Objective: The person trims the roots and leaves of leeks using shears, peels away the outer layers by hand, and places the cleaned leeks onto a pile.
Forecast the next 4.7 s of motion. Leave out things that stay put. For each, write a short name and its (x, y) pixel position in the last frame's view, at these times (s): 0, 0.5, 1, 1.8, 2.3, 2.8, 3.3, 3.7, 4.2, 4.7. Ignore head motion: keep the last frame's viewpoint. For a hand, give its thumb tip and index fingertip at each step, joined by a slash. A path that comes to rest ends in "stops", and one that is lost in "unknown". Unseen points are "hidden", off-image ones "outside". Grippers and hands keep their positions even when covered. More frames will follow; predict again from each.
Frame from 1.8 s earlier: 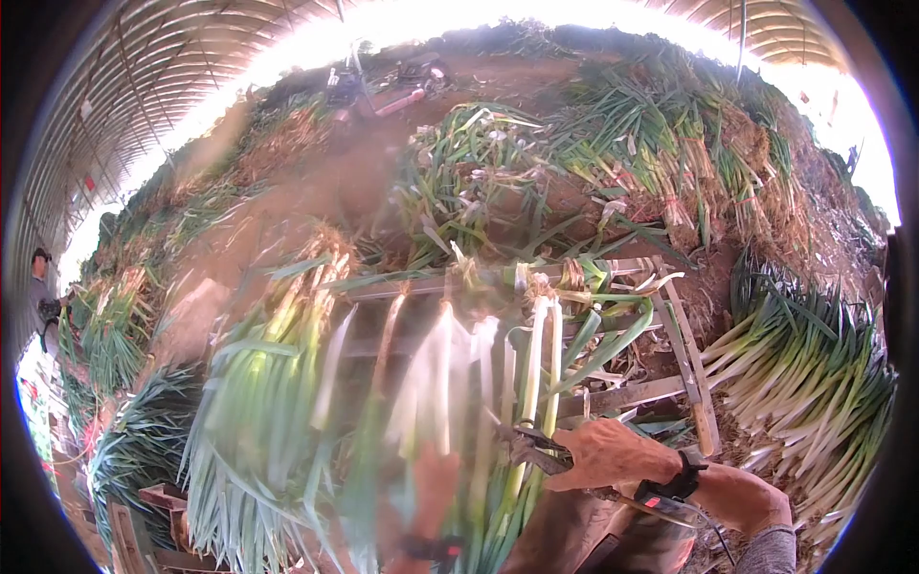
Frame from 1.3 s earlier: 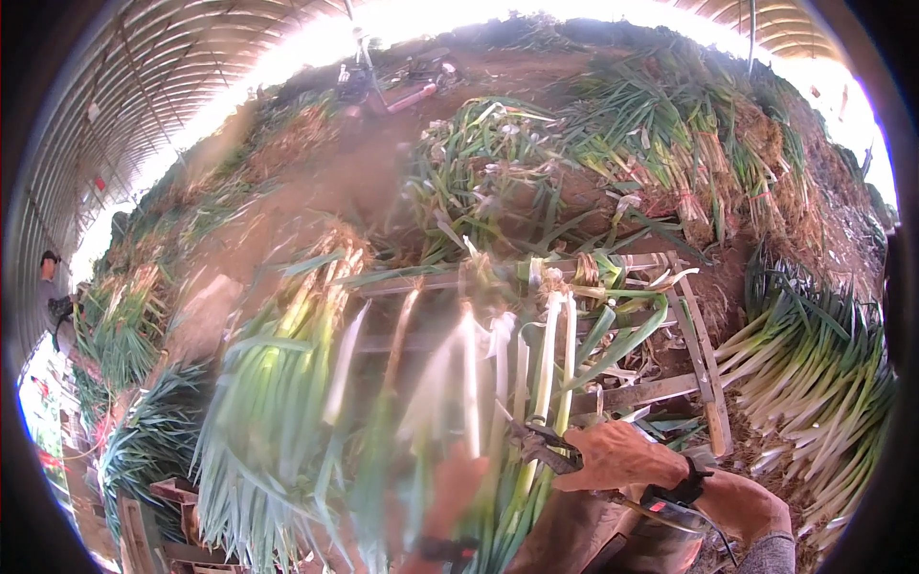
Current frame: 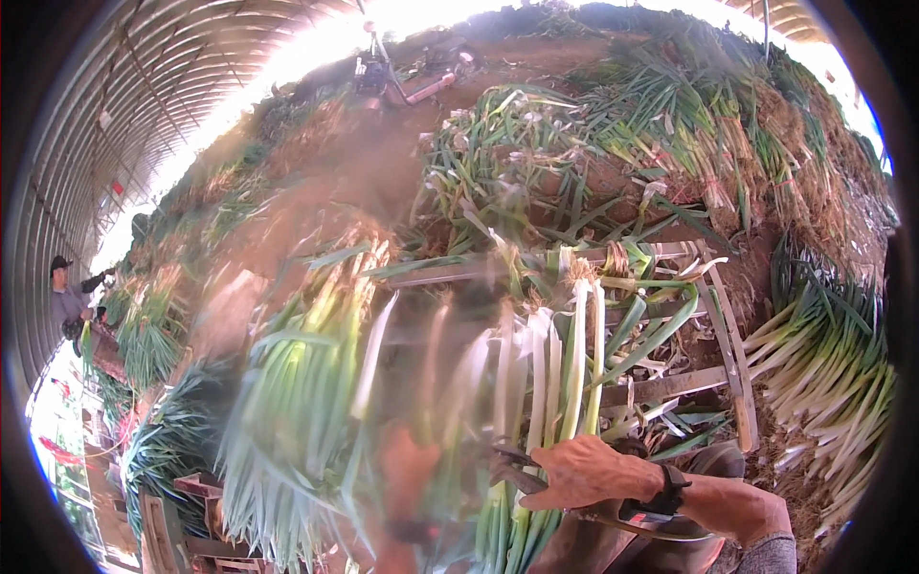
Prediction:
metal shears with hose: (517, 471) (504, 492) (493, 450) (477, 414) (529, 491) (540, 491) (602, 420) (628, 413) (611, 406) hidden
single leek: (427, 416) (450, 426) (454, 430) (451, 426) (452, 440) (450, 428) (488, 409) (487, 407) hidden hidden
bunch of white peeled leeks: (554, 419) (554, 419) (554, 419) (554, 419) (554, 419) (554, 419) (554, 419) (554, 419) (561, 432) (577, 412)
left hand: (433, 444)/(411, 436) (466, 471)/(437, 453) (477, 474)/(443, 445) (472, 470)/(451, 447) (471, 468)/(448, 453) (466, 458)/(451, 462) (492, 445)/(469, 430) (498, 449)/(480, 446) (521, 451)/(500, 441) (514, 450)/(504, 432)
right hand: (531, 506)/(557, 476) (527, 525)/(548, 492) (507, 478)/(520, 457) (484, 434)/(510, 423) (552, 524)/(572, 488) (559, 526)/(580, 490) (614, 457)/(639, 427) (644, 449)/(668, 424) (617, 434)/(639, 422) (595, 396)/(595, 380)

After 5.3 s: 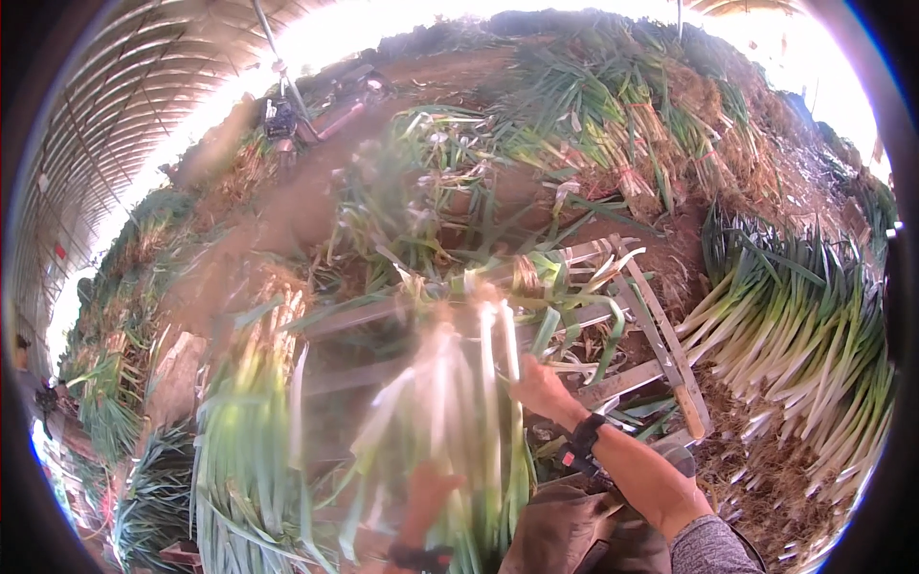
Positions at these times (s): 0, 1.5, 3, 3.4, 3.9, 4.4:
bunch of white peeled leeks: (465, 445) (429, 453) (424, 485) (419, 509) (460, 495) (488, 504)
handful of outer leek skins and leaves: hidden hidden (494, 388) (546, 301) (542, 418) (542, 416)
left hand: (456, 478)/(447, 463) (441, 459)/(435, 442) (452, 513)/(425, 473) (449, 527)/(436, 502) (496, 510)/(461, 496) (528, 513)/(491, 485)
right hand: (513, 384)/(520, 367) (445, 439)/(441, 436) (467, 281)/(460, 271) (544, 180)/(548, 178) (547, 347)/(519, 347) (493, 404)/(466, 382)

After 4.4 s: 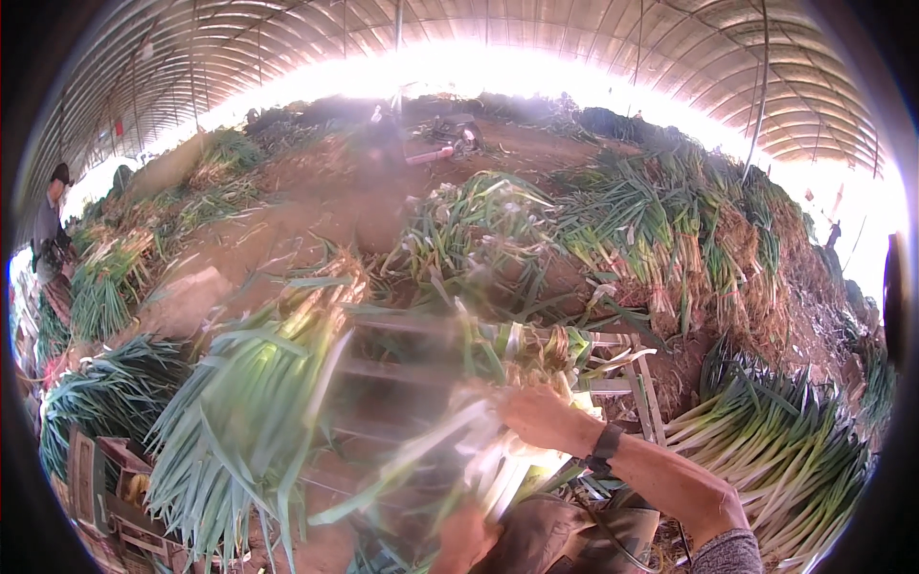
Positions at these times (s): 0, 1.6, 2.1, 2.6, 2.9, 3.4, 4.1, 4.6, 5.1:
bunch of white peeled leeks: (503, 481) (529, 416) (375, 470) (332, 470) (352, 477) (442, 494) (472, 499) (429, 460) (309, 441)
handful of outer leek skins and leaves: (546, 438) hidden (549, 405) (492, 345) (499, 364) stops
left hand: (502, 528)/(476, 497) (412, 505)/(409, 499) (362, 531)/(356, 528) (341, 523)/(340, 506) (350, 536)/(351, 521) (397, 556)/(402, 543) (396, 549)/(400, 530) (408, 553)/(411, 528) (309, 445)/(303, 414)
right hand: (514, 416)/(501, 392) (532, 327)/(523, 318) (582, 337)/(575, 326) (548, 243)/(544, 207) (464, 373)/(463, 320) (479, 409)/(471, 383) (489, 423)/(492, 366) (583, 368)/(582, 361) (568, 483)/(566, 470)

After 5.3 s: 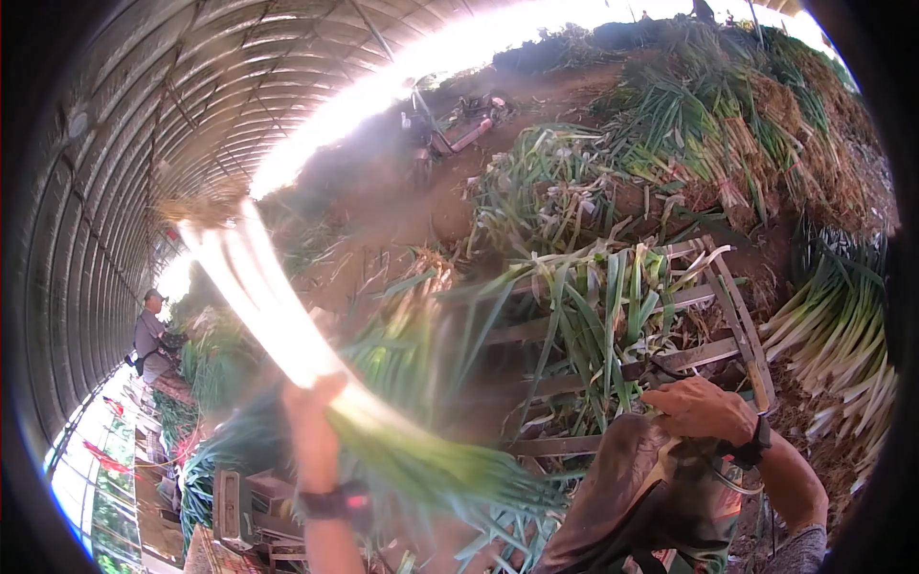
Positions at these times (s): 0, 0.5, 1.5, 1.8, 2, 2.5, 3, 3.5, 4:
bunch of white peeled leeks: (327, 387) (217, 335) (720, 316) (753, 283) (865, 192) hidden hidden hidden hidden
left hand: (333, 379)/(331, 366) (197, 289)/(189, 289) (617, 389)/(613, 349) (603, 363)/(591, 324) (527, 346)/(509, 319) (530, 395)/(518, 385) (509, 438)/(498, 425) (521, 464)/(508, 438) (488, 480)/(476, 466)
right hand: (662, 418)/(660, 406) (681, 425)/(678, 404) (644, 344)/(644, 337) (702, 271)/(705, 270) (861, 187)/(854, 166) unknown

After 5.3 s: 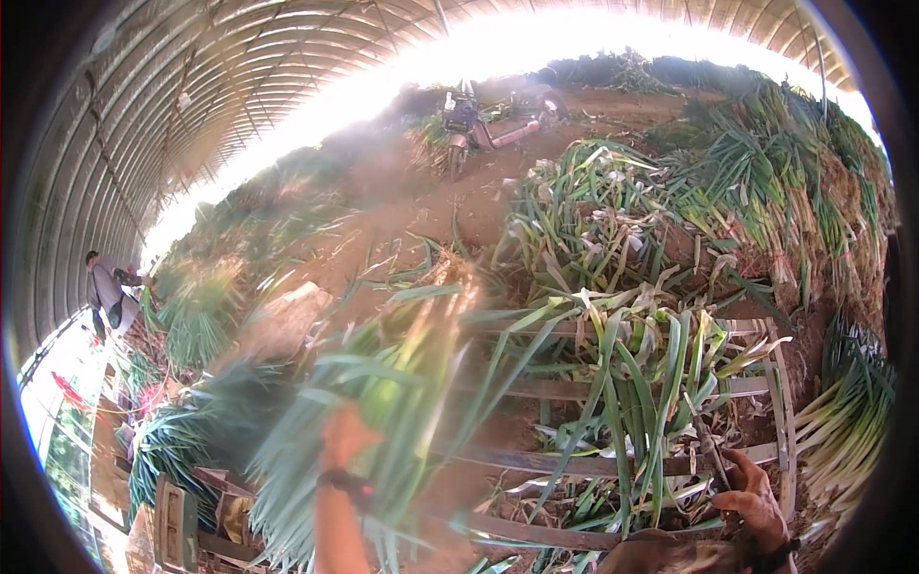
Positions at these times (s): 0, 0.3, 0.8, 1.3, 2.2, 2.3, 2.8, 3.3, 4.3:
metal shears with hose: (709, 448) (707, 450) (706, 459) (704, 465) (699, 466) (698, 466) (705, 475) (691, 497) hidden
bunch of dirty unpeeled leeks: (402, 402) (436, 406) (470, 401) (470, 399) (499, 411) (517, 433) (597, 453) (595, 450) (605, 432)
left hand: (382, 440)/(352, 404) (423, 477)/(415, 443) (436, 429)/(414, 413) (438, 393)/(408, 390) (493, 437)/(463, 419) (507, 453)/(477, 436) (562, 486)/(535, 469) (573, 451)/(557, 432) (575, 415)/(562, 414)
right hand: (725, 500)/(726, 456) (717, 502)/(722, 457) (719, 508)/(722, 464) (715, 509)/(721, 471) (713, 517)/(716, 476) (710, 518)/(716, 476) (704, 513)/(719, 468) (682, 532)/(704, 500) (605, 435)/(613, 432)

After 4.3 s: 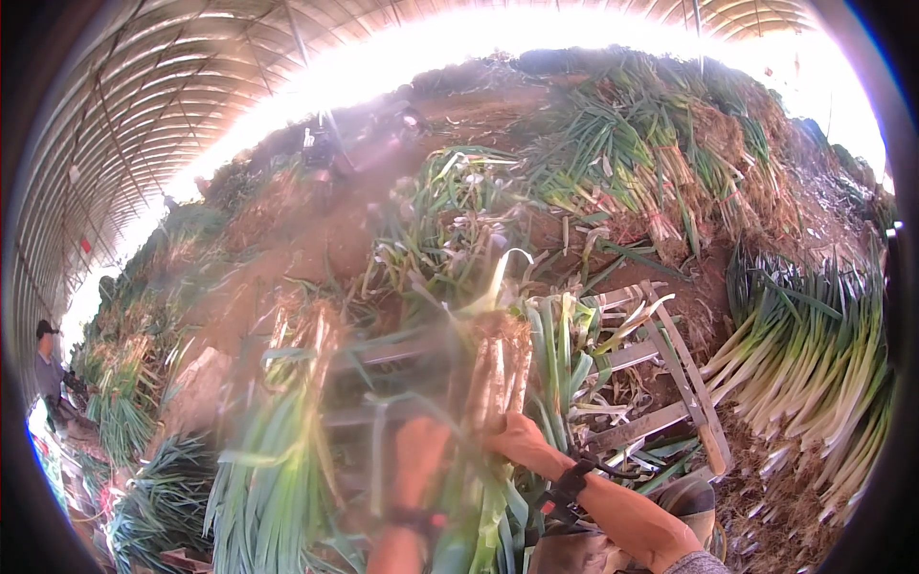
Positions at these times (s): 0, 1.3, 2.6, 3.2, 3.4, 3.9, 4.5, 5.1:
bunch of dirty unpeeled leeks: (481, 438) (485, 428) (502, 415) (491, 429) (493, 429) (486, 438) (490, 436) (479, 445)
single leek: hidden hidden hidden hidden hidden hidden (531, 431) (551, 439)
left hand: (449, 428)/(438, 429) (473, 355)/(469, 345) (464, 335)/(460, 345) (478, 333)/(477, 331) (481, 335)/(481, 331) (457, 346)/(446, 342) (504, 436)/(474, 408) (492, 458)/(475, 439)
right hand: (481, 441)/(493, 434) (488, 363)/(499, 380) (499, 343)/(499, 348) (494, 354)/(500, 355) (492, 362)/(497, 362) (496, 368)/(498, 369) (515, 371)/(520, 374) (543, 401)/(556, 402)

